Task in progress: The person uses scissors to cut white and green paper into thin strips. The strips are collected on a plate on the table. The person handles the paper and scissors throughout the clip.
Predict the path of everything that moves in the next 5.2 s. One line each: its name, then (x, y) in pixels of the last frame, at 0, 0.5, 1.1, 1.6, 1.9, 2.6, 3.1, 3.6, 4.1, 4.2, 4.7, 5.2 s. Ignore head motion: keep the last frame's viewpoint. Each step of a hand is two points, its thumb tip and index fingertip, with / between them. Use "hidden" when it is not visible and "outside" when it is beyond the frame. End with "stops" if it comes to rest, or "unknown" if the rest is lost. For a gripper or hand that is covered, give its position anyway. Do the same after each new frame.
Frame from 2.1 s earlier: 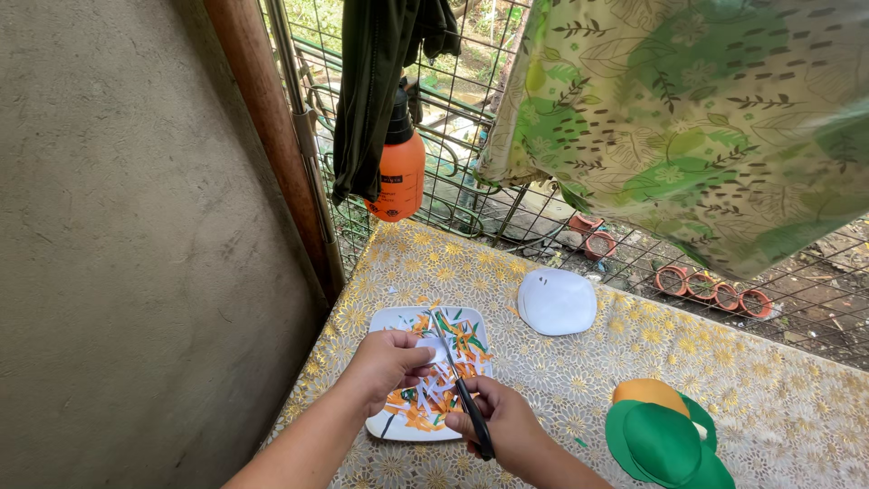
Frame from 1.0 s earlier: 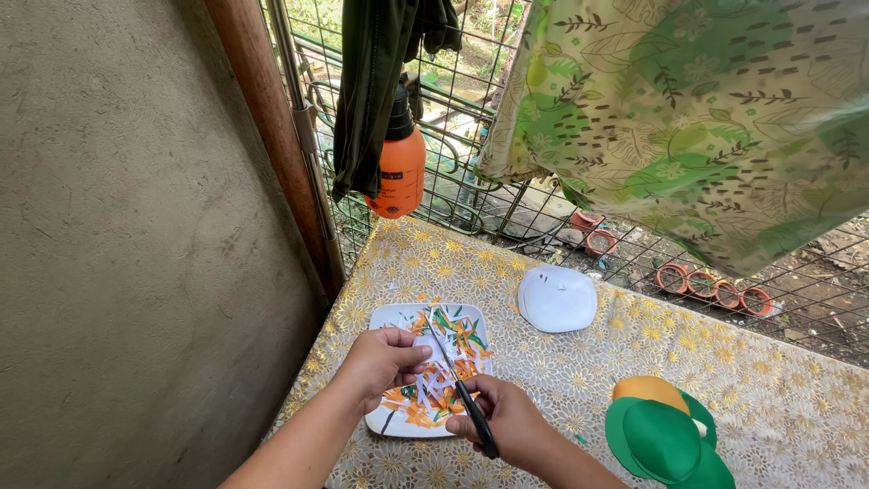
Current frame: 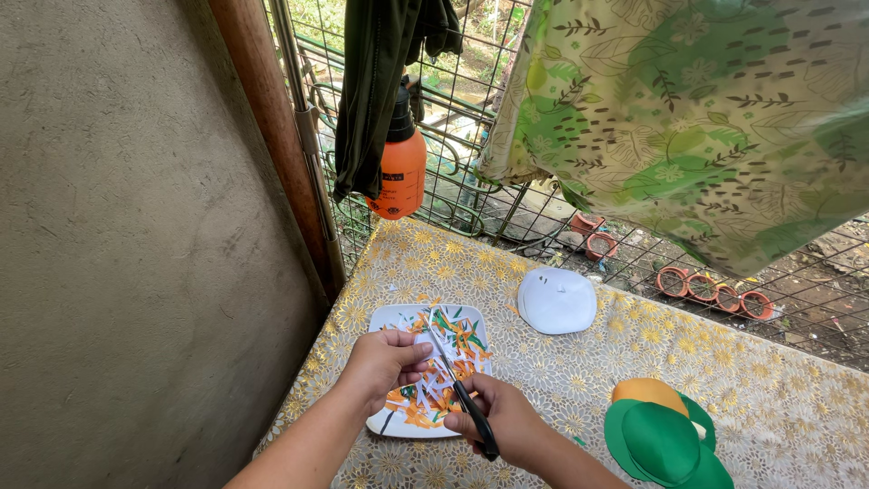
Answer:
black-handled scissors: (459, 386) (480, 343) (486, 317) (458, 382) (457, 382) (455, 388) (461, 392) (456, 392) (458, 395) (457, 394) (457, 398) (468, 382)
small white scrap: (426, 346) (444, 362) (449, 355) (435, 341) (434, 343) (436, 348) (434, 348) (437, 354) (435, 354) (435, 355) (437, 357) (429, 357)
left hand: (428, 347)/(426, 348) (440, 361)/(433, 351) (443, 357)/(443, 362) (425, 344)/(428, 352) (427, 348)/(428, 353) (431, 352)/(434, 357) (427, 352)/(431, 358) (432, 353)/(435, 360) (429, 355)/(435, 358) (429, 356)/(435, 359) (432, 359)/(436, 363) (429, 360)/(426, 366)
right hand: (445, 420)/(453, 405) (459, 375)/(470, 348) (458, 352)/(474, 318) (440, 408)/(447, 400) (443, 411)/(450, 400) (440, 415)/(447, 410) (441, 423)/(451, 402) (438, 432)/(450, 405) (440, 440)/(458, 401) (439, 439)/(457, 401) (439, 444)/(459, 403) (456, 418)/(473, 397)

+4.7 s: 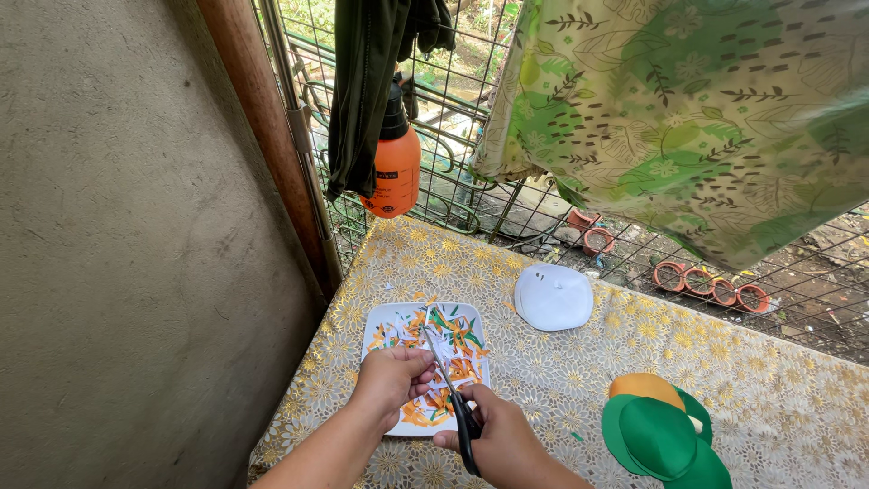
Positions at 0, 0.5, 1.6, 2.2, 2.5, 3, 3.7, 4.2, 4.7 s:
black-handled scissors: (454, 395) (464, 379) (493, 310) (518, 360) (510, 355) (513, 351) (524, 333) (488, 310) (445, 333)
pile of white, orange and green strips: (437, 365) (437, 365) (431, 357) (434, 349) (434, 354) (430, 352) (449, 349) (439, 355) (435, 329)
left hand: (428, 357)/(432, 361) (425, 358)/(423, 364) (451, 417)/(424, 339) (447, 402)/(420, 325) (425, 425)/(397, 343) (365, 387)/(352, 348) (460, 332)/(446, 293) (459, 371)/(450, 324) (460, 332)/(469, 350)
right hand: (435, 441)/(456, 400) (452, 416)/(470, 395) (489, 365)/(512, 331) (516, 408)/(533, 375) (496, 386)/(516, 361) (498, 379)/(520, 356) (502, 354)/(531, 330) (486, 338)/(498, 308) (448, 361)/(457, 333)

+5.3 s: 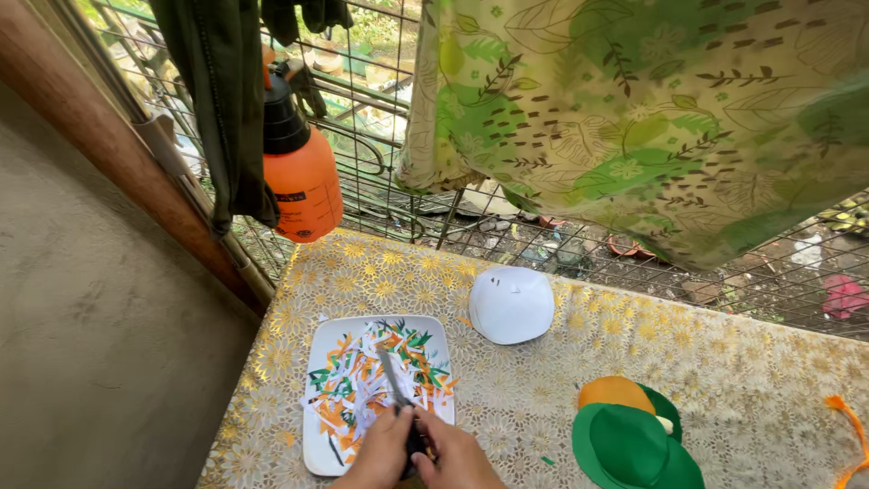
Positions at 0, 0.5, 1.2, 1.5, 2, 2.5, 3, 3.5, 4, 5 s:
black-handled scissors: (403, 405) (358, 394) (374, 410) (382, 403) (383, 405) (412, 395) (401, 401) (383, 364) (378, 375) (481, 343)
round white satin sheet: hidden hidden hidden hidden (540, 438) (489, 454) (434, 415) (416, 365) (401, 363) (414, 397)
round white sheets with black marks: (512, 304) (512, 304) (513, 378) (566, 386) (543, 386) (470, 392) (532, 364) (538, 442) stops
left hand: (408, 409)/(418, 418) (366, 400)/(375, 393) (384, 417)/(398, 409) (389, 404)/(402, 405) (389, 399)/(404, 416) (414, 383)/(429, 399) (409, 391)/(422, 409) (386, 353)/(406, 360) (382, 372)/(401, 367) (383, 402)/(361, 316)
right hand: (420, 460)/(417, 408) (545, 347)/(551, 349) (547, 397)/(549, 401) (614, 379)/(617, 376) (575, 367)/(574, 364) (531, 364)/(505, 352) (576, 369)/(569, 363) (420, 445)/(418, 416) (403, 435)/(408, 391) (487, 350)/(459, 349)

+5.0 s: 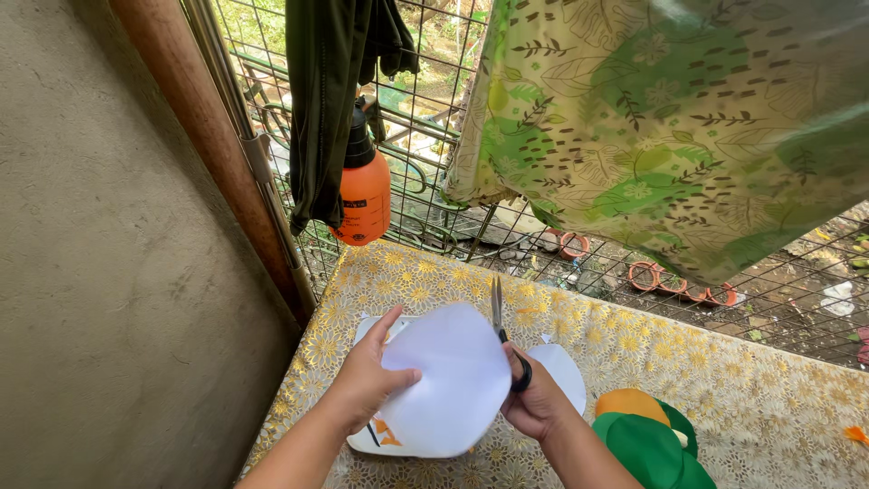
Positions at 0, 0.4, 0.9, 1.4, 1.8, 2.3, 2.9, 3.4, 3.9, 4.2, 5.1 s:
black-handled scissors: (504, 338) (488, 329) (471, 325) (480, 325) (506, 313) (499, 324) (472, 402) (465, 410) (463, 421) (459, 413) (458, 411)
round white satin sheet: (444, 380) (430, 385) (443, 377) (439, 403) (437, 367) (430, 374) (382, 377) (384, 392) (380, 392) (386, 393) (392, 391)
left hand: (419, 379)/(401, 308) (409, 366)/(416, 351) (441, 366)/(457, 364) (439, 398)/(449, 389) (448, 390)/(441, 365) (431, 387)/(431, 375) (380, 397)/(381, 384) (381, 412)/(385, 396) (374, 411)/(373, 397) (385, 413)/(384, 399) (390, 412)/(390, 394)
right hand: (509, 344)/(484, 344) (474, 370)/(480, 332) (450, 360)/(462, 329) (457, 371)/(473, 328) (469, 337)/(497, 312) (464, 354)/(488, 324) (470, 453)/(460, 401) (460, 453)/(458, 418) (460, 458)/(459, 437) (455, 447)/(456, 430) (454, 446)/(457, 433)

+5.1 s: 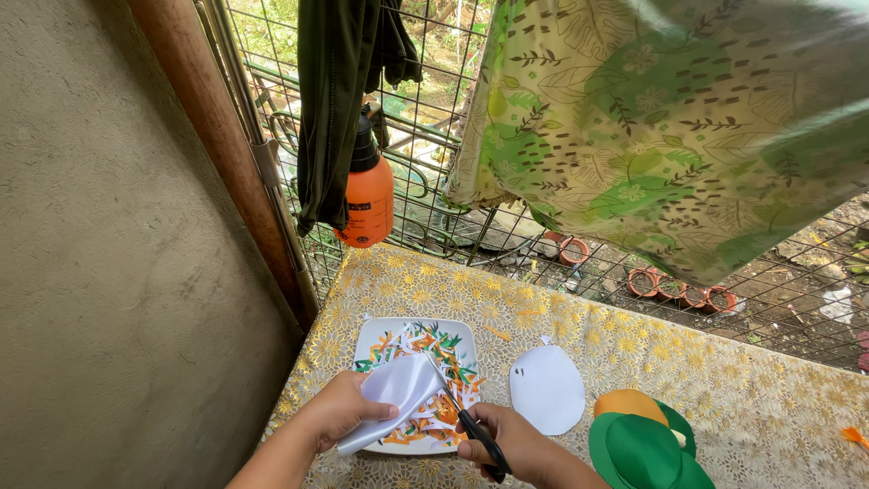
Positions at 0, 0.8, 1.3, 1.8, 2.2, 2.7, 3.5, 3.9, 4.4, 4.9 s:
black-handled scissors: (463, 414) (462, 415) (473, 428) (466, 422) (463, 434) (460, 412) (463, 421) (462, 415) (469, 404) (461, 424)
round white satin sheet: (398, 394) (406, 413) (401, 402) (403, 395) (400, 404) (408, 417) (401, 395) (411, 414) (408, 406) (404, 405)
left hand: (396, 414)/(395, 397) (400, 436)/(401, 417) (396, 423)/(396, 408) (404, 414)/(403, 400) (399, 424)/(399, 407) (403, 439)/(406, 420) (407, 411)/(399, 393) (413, 435)/(412, 414) (413, 425)/(403, 405) (413, 421)/(405, 407)
right hand: (459, 448)/(462, 436) (467, 444)/(462, 436) (470, 453)/(469, 444) (457, 463)/(466, 442) (461, 473)/(467, 459) (458, 446)/(456, 430) (454, 463)/(463, 439) (460, 447)/(458, 433) (460, 433)/(465, 426) (456, 459)/(460, 444)

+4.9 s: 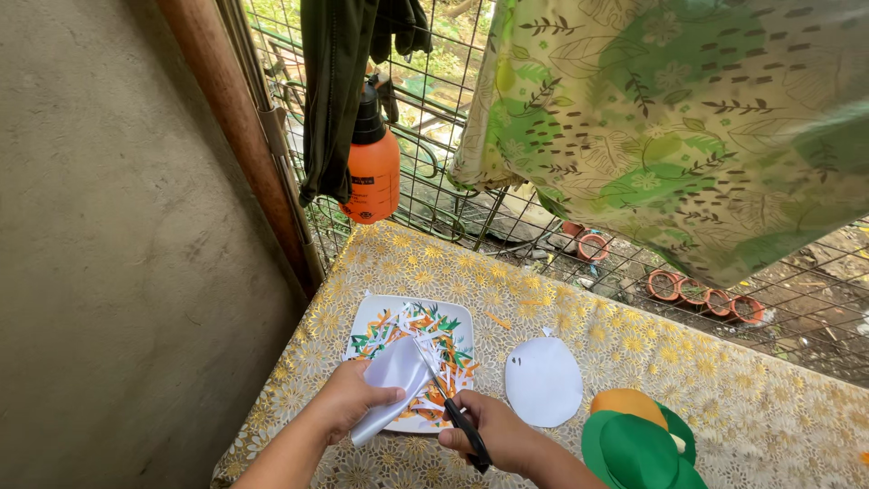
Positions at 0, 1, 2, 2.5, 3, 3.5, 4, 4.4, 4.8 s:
black-handled scissors: (449, 403) (455, 402) (456, 417) (453, 411) (462, 415) (462, 421) (462, 425) (453, 426) (449, 414)
round white satin sheet: (395, 380) (401, 392) (391, 389) (385, 381) (405, 393) (404, 399) (405, 398) (406, 409) (407, 407)
left hand: (402, 396)/(396, 383) (400, 409)/(404, 388) (389, 408)/(396, 390) (380, 398)/(387, 382) (400, 412)/(409, 394) (396, 419)/(407, 396) (396, 415)/(409, 393) (394, 430)/(408, 408) (397, 429)/(410, 407)
right hand: (440, 437)/(447, 423) (442, 435)/(451, 419) (448, 467)/(453, 422) (449, 468)/(451, 421) (453, 470)/(465, 428) (459, 478)/(462, 430) (460, 479)/(467, 440) (451, 474)/(453, 435) (436, 470)/(449, 428)

